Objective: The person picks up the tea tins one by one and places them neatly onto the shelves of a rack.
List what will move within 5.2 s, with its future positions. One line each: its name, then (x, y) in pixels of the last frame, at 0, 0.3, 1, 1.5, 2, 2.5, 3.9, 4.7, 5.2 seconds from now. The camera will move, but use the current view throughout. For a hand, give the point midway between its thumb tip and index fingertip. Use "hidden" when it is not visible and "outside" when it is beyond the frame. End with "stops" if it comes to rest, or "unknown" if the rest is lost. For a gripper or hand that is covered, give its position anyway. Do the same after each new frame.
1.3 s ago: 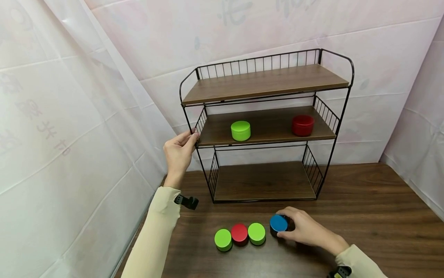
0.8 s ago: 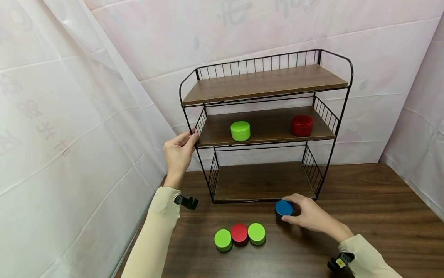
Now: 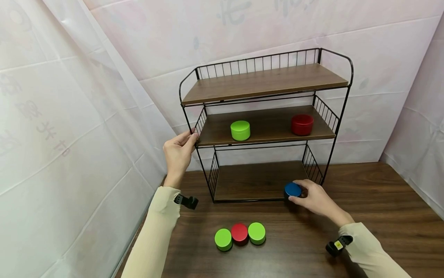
right hand: (286, 190) (288, 189) (292, 189) (292, 189) (292, 188) (293, 189) (305, 207) (283, 226) (276, 232)

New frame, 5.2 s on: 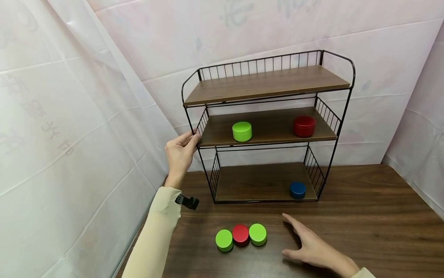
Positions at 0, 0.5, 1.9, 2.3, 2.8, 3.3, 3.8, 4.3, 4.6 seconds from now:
green round tea tin: (257, 235) (257, 235) (257, 235) (258, 234) (257, 234) (259, 230) (261, 221) (265, 206) (267, 198)
right hand: (277, 233) (268, 237) (249, 232) (249, 234) (249, 235) (251, 230) (253, 220) (257, 205) (259, 197)

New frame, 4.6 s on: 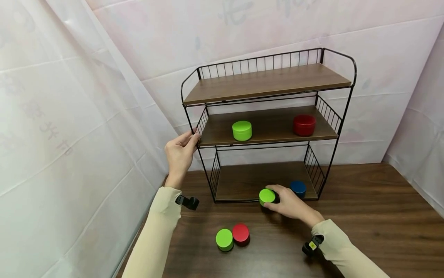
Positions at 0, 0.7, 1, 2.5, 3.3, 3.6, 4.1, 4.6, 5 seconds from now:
green round tea tin: (267, 198) (270, 189) stops
right hand: (259, 197) (262, 187) (263, 188) (263, 188) (261, 199) (258, 205) (250, 211) (241, 219) (236, 225)

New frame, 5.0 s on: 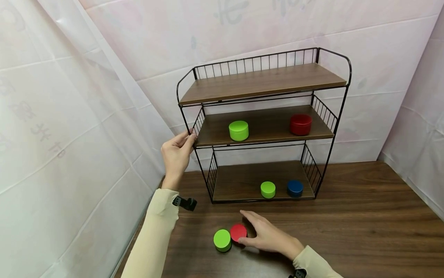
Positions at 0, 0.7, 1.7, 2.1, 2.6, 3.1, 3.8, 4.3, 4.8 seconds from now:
red round tea tin: (239, 234) (239, 234) (239, 234) (239, 233) (239, 227) (241, 217) (242, 202) (242, 195) (243, 193)
right hand: (233, 225) (231, 234) (231, 235) (231, 234) (232, 227) (234, 216) (236, 201) (236, 194) (237, 191)

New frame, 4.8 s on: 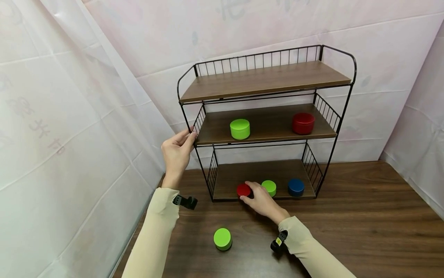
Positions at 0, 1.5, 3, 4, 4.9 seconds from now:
right hand: (237, 190) (240, 190) (235, 210) (221, 233) (216, 235)

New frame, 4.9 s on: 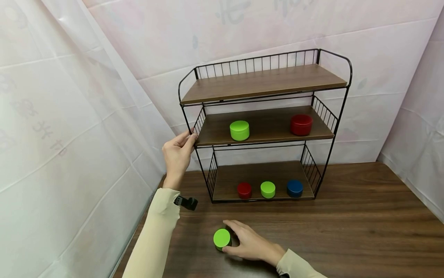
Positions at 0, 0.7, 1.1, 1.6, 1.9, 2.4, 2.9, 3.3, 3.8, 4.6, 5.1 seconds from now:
green round tea tin: (222, 239) (222, 239) (222, 239) (222, 239) (222, 240) (222, 239) (222, 240) (222, 239) (221, 234) (225, 220) (222, 210)
right hand: (216, 236) (215, 238) (216, 238) (215, 239) (215, 239) (216, 239) (216, 240) (216, 239) (216, 234) (220, 219) (216, 208)

